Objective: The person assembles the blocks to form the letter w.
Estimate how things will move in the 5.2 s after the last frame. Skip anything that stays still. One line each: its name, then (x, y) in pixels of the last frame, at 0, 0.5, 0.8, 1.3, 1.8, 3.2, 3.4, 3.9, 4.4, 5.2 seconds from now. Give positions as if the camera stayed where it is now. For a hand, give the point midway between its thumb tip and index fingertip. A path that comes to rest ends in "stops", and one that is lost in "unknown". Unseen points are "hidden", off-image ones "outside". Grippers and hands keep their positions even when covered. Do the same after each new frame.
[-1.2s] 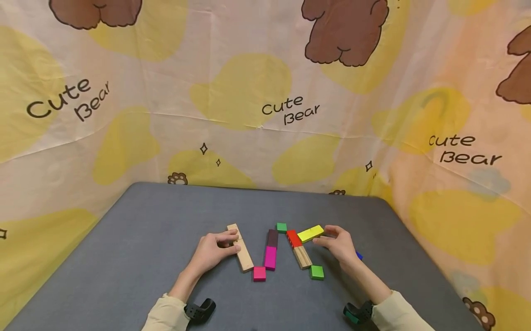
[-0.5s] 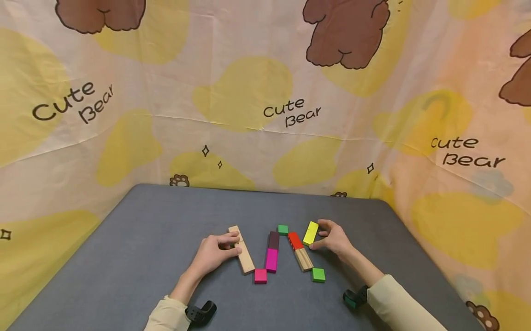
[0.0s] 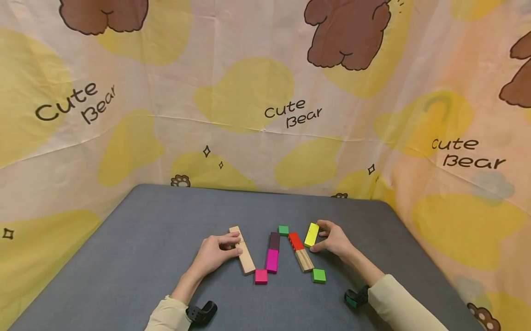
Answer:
yellow rectangular block: (311, 235) (323, 236) (332, 243) (332, 255) (334, 254) (332, 260) stops
right hand: (311, 236) (323, 236) (332, 244) (332, 255) (334, 254) (329, 260) (333, 258) (347, 250) (356, 246) (355, 247)

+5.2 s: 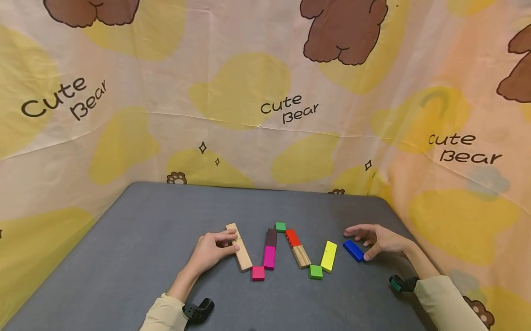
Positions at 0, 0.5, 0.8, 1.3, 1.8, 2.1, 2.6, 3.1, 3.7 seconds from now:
blue rectangular block: (353, 250) (353, 250) (353, 250) (351, 244) (345, 234) (341, 234) (335, 235) (334, 236) hidden
right hand: (352, 244) (352, 248) (352, 247) (352, 242) (345, 234) (341, 234) (336, 232) (335, 234) unknown

